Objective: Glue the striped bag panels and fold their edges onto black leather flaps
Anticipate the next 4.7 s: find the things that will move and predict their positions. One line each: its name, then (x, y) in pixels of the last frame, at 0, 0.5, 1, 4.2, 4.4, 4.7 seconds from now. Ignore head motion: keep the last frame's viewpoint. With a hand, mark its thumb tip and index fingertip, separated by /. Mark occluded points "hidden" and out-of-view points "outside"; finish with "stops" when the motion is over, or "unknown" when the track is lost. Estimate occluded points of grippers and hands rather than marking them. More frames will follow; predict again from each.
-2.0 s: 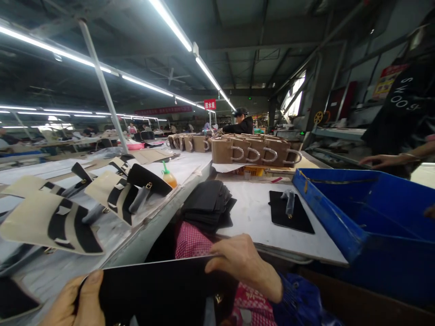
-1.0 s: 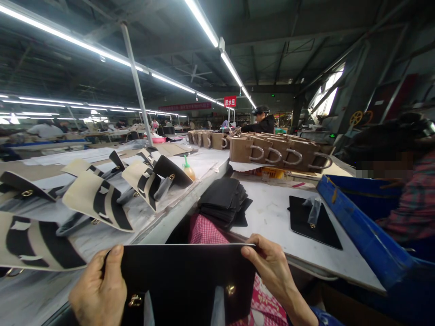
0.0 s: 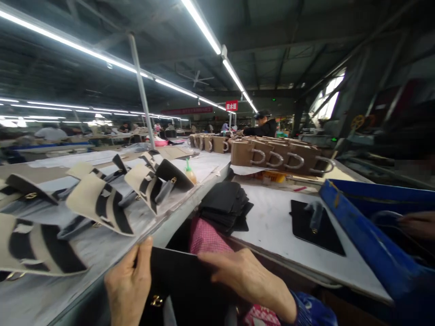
black bag panel with handle and gold rings: (189, 290) (281, 218) (286, 215) stops
cream and black striped bag panel: hidden hidden hidden (235, 267) (226, 260) (217, 252)
black leather flap: hidden hidden hidden hidden (275, 282) (232, 295)
left hand: (152, 239)/(155, 246) (140, 240)/(145, 237) (158, 243)/(167, 241) (186, 253)/(197, 256) (192, 258)/(193, 251) (188, 266)/(195, 236)
right hand: (212, 277)/(201, 257) (293, 214)/(283, 204) (222, 207)/(225, 200) unknown

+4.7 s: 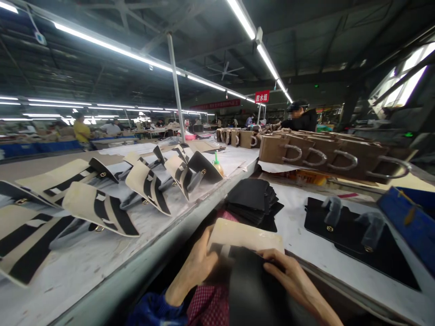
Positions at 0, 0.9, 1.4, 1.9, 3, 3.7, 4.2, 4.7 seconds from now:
cream and black striped bag panel: (241, 244) (230, 250) (244, 249) (238, 251) (252, 251) (241, 266) (240, 267) (245, 283)
black leather flap: (258, 290) (263, 289) (249, 293) (243, 297) (248, 297) (255, 295) (259, 296) (268, 294)
left hand: (216, 252)/(222, 226) (224, 250)/(231, 232) (241, 268)/(251, 242) (237, 277)/(250, 240) (228, 256)/(237, 255) (228, 272)/(238, 258) (223, 273)/(238, 260) (231, 294)/(246, 272)
right hand: (263, 262)/(264, 264) (257, 259)/(245, 259) (256, 266)/(244, 256) (256, 263)/(239, 255) (244, 258)/(230, 248) (257, 252)/(258, 259) (266, 249)/(266, 255) (268, 247)/(254, 247)

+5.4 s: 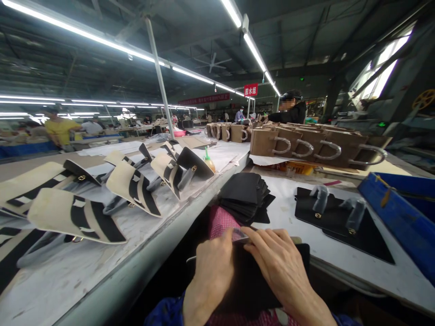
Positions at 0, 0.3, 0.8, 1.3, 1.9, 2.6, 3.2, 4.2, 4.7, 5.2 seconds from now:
cream and black striped bag panel: (241, 242) (260, 241) (260, 233) (272, 240) (266, 229) (272, 234) (263, 234) (257, 243) (264, 237) (251, 237)
black leather flap: (248, 279) (252, 277) (247, 264) (264, 281) (262, 274) (267, 269) (261, 268) (271, 280) (276, 281) (241, 265)
left hand: (224, 242)/(231, 229) (219, 247)/(230, 248) (214, 250)/(224, 248) (221, 265)/(240, 259) (215, 246)/(230, 244) (235, 249)/(243, 258) (225, 236)/(236, 235) (247, 260)/(251, 268) (263, 246)/(271, 235) (225, 204)/(231, 212)
right hand: (250, 239)/(245, 231) (294, 254)/(295, 246) (297, 249)/(295, 251) (305, 245)/(305, 246) (301, 242)/(303, 238) (306, 242)/(309, 247) (299, 245)/(305, 261) (296, 240)/(300, 258) (290, 248)/(297, 270) (330, 260)/(303, 259)

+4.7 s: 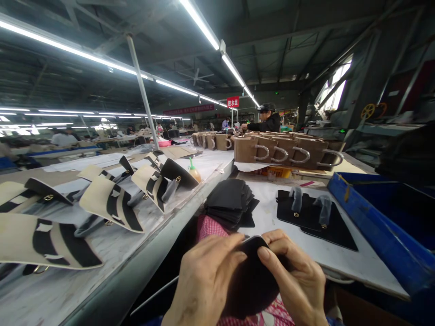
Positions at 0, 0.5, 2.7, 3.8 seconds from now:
cream and black striped bag panel: (245, 241) (226, 245) (216, 247) (262, 209)
black leather flap: (248, 279) (217, 268) (215, 279) hidden
left hand: (237, 248)/(245, 237) (203, 213)/(208, 220) (170, 244)/(172, 246) (176, 238)/(181, 232)
right hand: (260, 246)/(267, 266) (289, 252)/(269, 255) (251, 254)/(249, 256) (252, 195)/(256, 187)

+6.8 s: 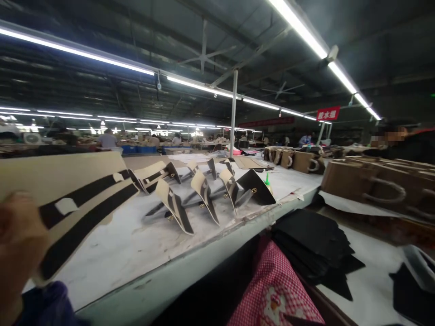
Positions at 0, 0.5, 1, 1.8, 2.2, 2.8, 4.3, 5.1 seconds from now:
cream and black striped bag panel: hidden (300, 288) (317, 309) (304, 309) (312, 316) (313, 322) outside outside

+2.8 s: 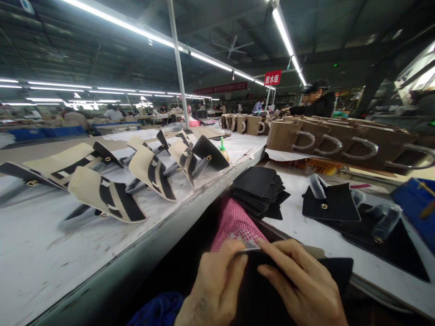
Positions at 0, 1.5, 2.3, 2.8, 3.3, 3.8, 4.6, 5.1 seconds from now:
cream and black striped bag panel: (255, 251) (263, 261) (297, 241) (265, 233) (267, 241) (280, 240) (293, 231) (295, 228)
black leather flap: (272, 292) (285, 291) (274, 282) (259, 272) (258, 270) (281, 283) (290, 270) (295, 269)
left hand: (237, 260)/(244, 250) (245, 274)/(261, 263) (234, 244)/(244, 231) (224, 242)/(232, 237) (228, 253)/(239, 255) (235, 261)/(256, 253) (254, 250)/(271, 254) (260, 248)/(272, 240)
right hand: (269, 259)/(258, 246) (280, 242)/(277, 242) (258, 236)/(250, 245) (305, 252)/(307, 254) (306, 248)/(302, 255) (317, 239)/(318, 244) (324, 241)/(325, 231) (327, 242)/(326, 236)

